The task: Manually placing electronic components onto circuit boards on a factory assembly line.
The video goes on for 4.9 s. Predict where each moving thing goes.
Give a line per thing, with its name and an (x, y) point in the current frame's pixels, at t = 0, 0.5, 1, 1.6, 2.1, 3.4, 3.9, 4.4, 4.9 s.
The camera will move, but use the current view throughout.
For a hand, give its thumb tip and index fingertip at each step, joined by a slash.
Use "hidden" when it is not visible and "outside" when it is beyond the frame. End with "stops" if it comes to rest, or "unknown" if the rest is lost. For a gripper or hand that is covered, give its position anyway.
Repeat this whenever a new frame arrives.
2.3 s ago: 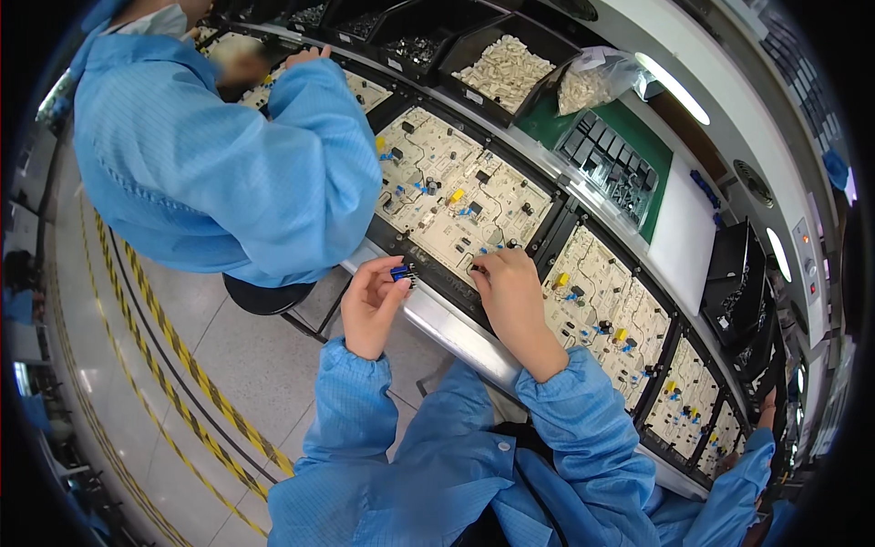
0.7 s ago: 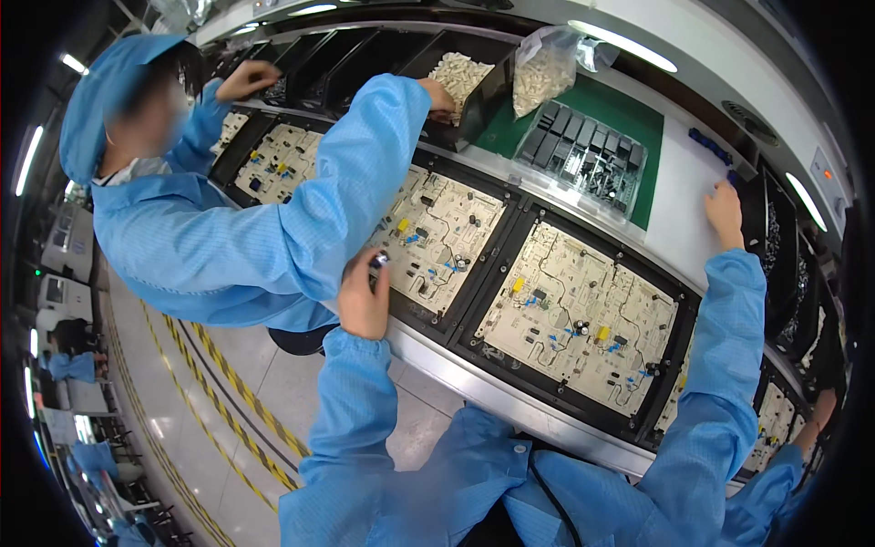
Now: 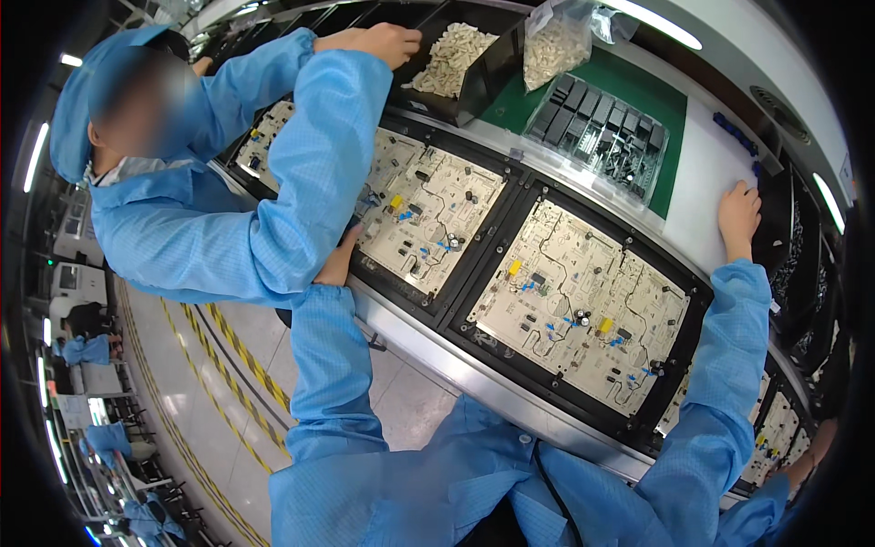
blue and black box-shaped component: hidden hidden hidden hidden hidden (547, 253) (491, 329) (496, 296) (426, 265)
right hand: (730, 193)/(741, 184) (733, 197)/(743, 187) (725, 142)/(733, 123) (730, 133)/(737, 117) (732, 132)/(737, 118) (571, 243)/(545, 236) (510, 341)/(481, 321) (550, 310)/(551, 269) (761, 209)/(768, 190)

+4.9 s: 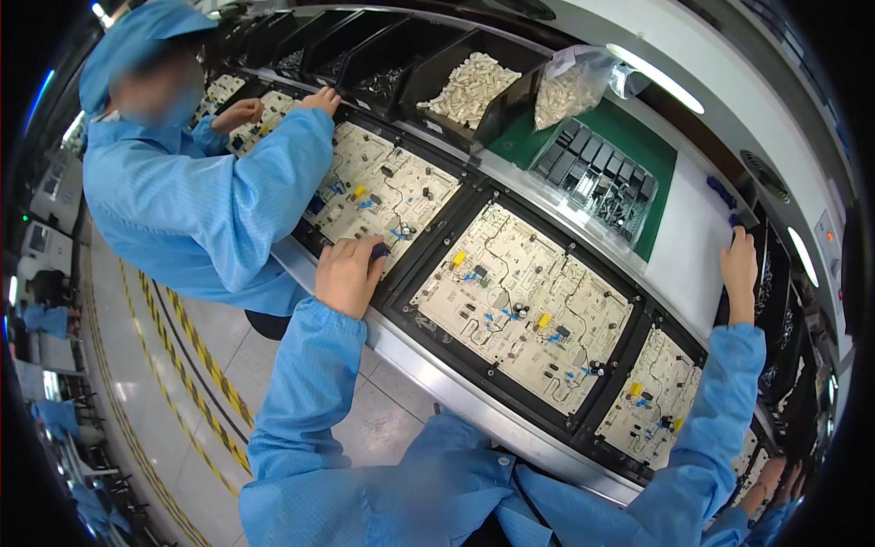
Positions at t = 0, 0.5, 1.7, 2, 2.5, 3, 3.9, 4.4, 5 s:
left hand: (379, 262)/(378, 241) (372, 262)/(372, 241) (374, 263)/(374, 240) (338, 281)/(331, 264) (352, 289)/(323, 262) (355, 289)/(322, 268) (363, 286)/(334, 269) (354, 285)/(319, 266) (331, 283)/(309, 260)
right hand: (727, 247)/(736, 228) (701, 220)/(711, 209) (715, 221)/(726, 212) (558, 209)/(550, 189) (400, 255)/(384, 239) (392, 245)/(380, 234) (383, 240)/(367, 227) (371, 240)/(364, 235) (486, 411)/(486, 395)

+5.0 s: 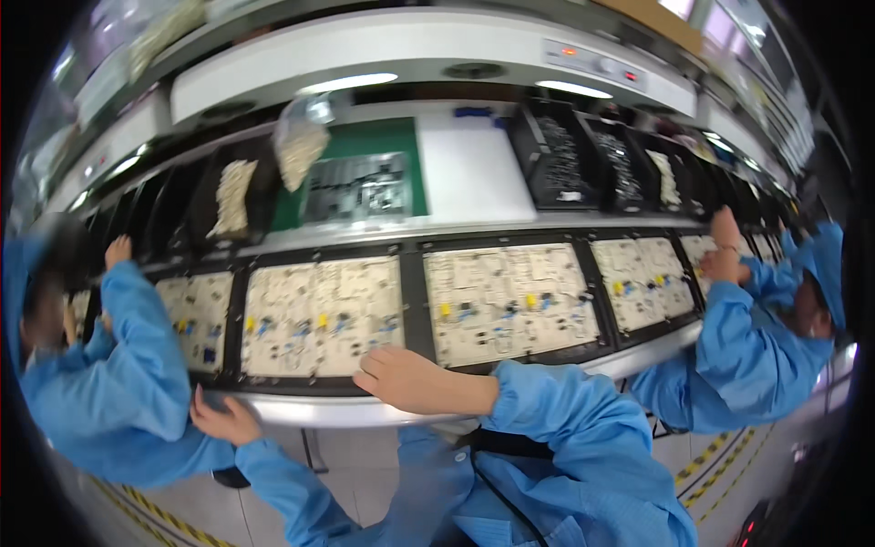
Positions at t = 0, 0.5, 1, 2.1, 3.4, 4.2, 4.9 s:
left hand: (222, 393)/(198, 387) (364, 385)/(360, 369) (369, 402)/(359, 381) (383, 412)/(368, 397) (322, 418)/(319, 419) (316, 430)/(310, 433) (402, 378)/(399, 353)
right hand: (370, 388)/(360, 378) (396, 394)/(390, 383) (392, 405)/(382, 391) (416, 388)/(405, 387) (412, 406)/(398, 396) (507, 132)/(512, 116) (488, 129)/(492, 120)

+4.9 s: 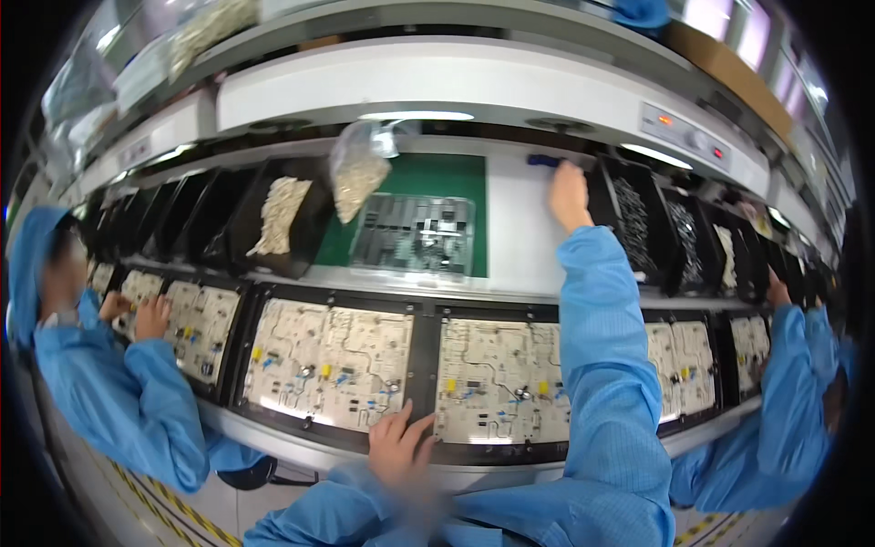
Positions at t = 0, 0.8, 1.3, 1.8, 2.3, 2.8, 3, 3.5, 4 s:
blue and black box-shaped component: hidden hidden (473, 392) (411, 427) (408, 436) (388, 440) (389, 434) (395, 408) (396, 410)
small black rectangular component: hidden hidden hidden hidden hidden (403, 226) (405, 223) (303, 321) (298, 338)
left hand: (423, 441)/(424, 417) (415, 436)/(425, 422) (438, 434)/(448, 414) (368, 248)/(367, 241) (408, 244)/(407, 231) (404, 228)/(394, 218) (408, 227)/(402, 218) (313, 328)/(307, 314) (305, 345)/(301, 330)
right hand: (541, 179)/(546, 169) (443, 395)/(423, 376) (481, 405)/(469, 386) (409, 445)/(412, 416) (408, 450)/(411, 425) (393, 456)/(394, 427) (398, 449)/(398, 424) (413, 420)/(407, 396) (412, 422)/(407, 400)

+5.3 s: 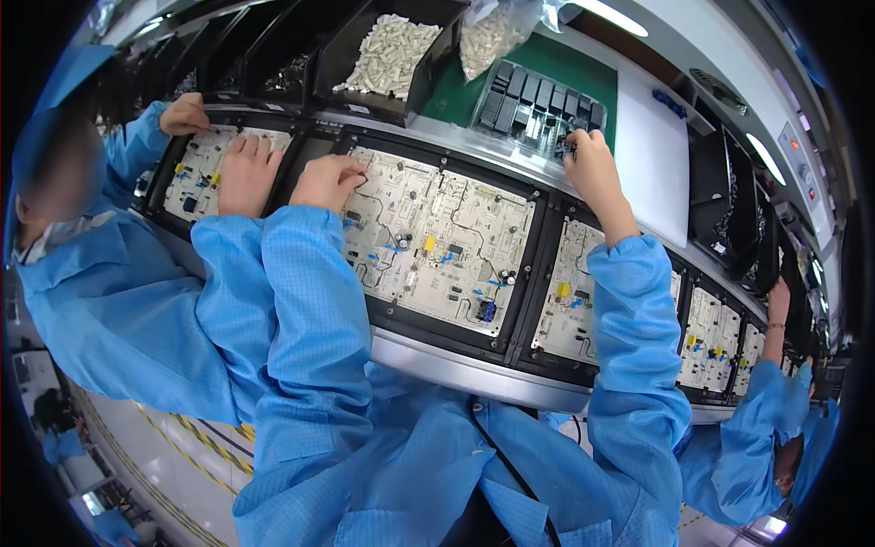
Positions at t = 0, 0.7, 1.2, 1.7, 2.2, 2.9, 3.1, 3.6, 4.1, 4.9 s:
left hand: (357, 181)/(363, 168) (336, 161)/(337, 161) (365, 161)/(358, 156) (343, 173)/(346, 165) (390, 63)/(393, 60) (398, 71)/(401, 65) (349, 156)/(351, 153) (358, 161)/(368, 139) (456, 162)/(446, 141) (324, 235)/(301, 195)
right hand: (572, 155)/(571, 139) (585, 162)/(579, 153) (586, 163)/(586, 150) (585, 166)/(587, 154) (590, 167)/(589, 158) (592, 164)/(592, 153) (602, 162)/(599, 153) (589, 174)/(589, 175) (544, 262)/(542, 252) (517, 204)/(522, 192)

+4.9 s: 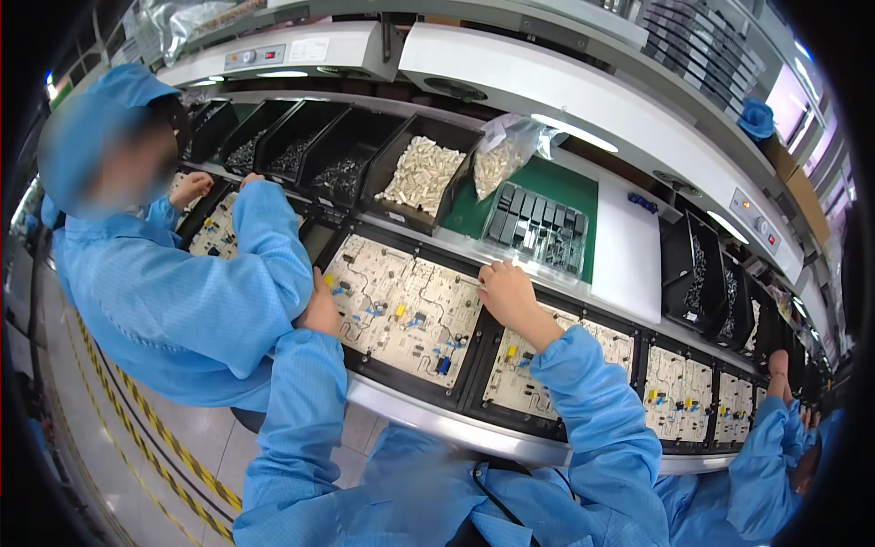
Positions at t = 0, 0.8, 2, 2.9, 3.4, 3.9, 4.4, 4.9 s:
blue and black box-shaped component: (443, 365) (443, 365) (577, 433) (702, 321) (702, 316) (713, 358) (799, 416) hidden
small black rectangular component: (347, 258) (347, 258) (527, 261) (655, 210) (664, 208) (679, 226) (765, 259) (797, 141)
black carrier tray with cream circuit boards: (398, 308) (393, 309) (557, 342) (678, 262) (684, 259) (695, 284) (769, 336) (819, 207)
left hand: (324, 304)/(312, 266) (294, 306)/(285, 307) (426, 277)/(416, 289) (610, 213)/(593, 228) (610, 211)/(593, 221) (623, 239)/(600, 246) (723, 312)/(702, 309) (794, 165)/(783, 161)
right hand: (482, 291)/(486, 281) (474, 273)/(481, 264) (639, 326)/(647, 322) (713, 264)/(715, 265) (716, 312)/(713, 325) (719, 358)/(713, 370) (796, 416)/(790, 423) unknown

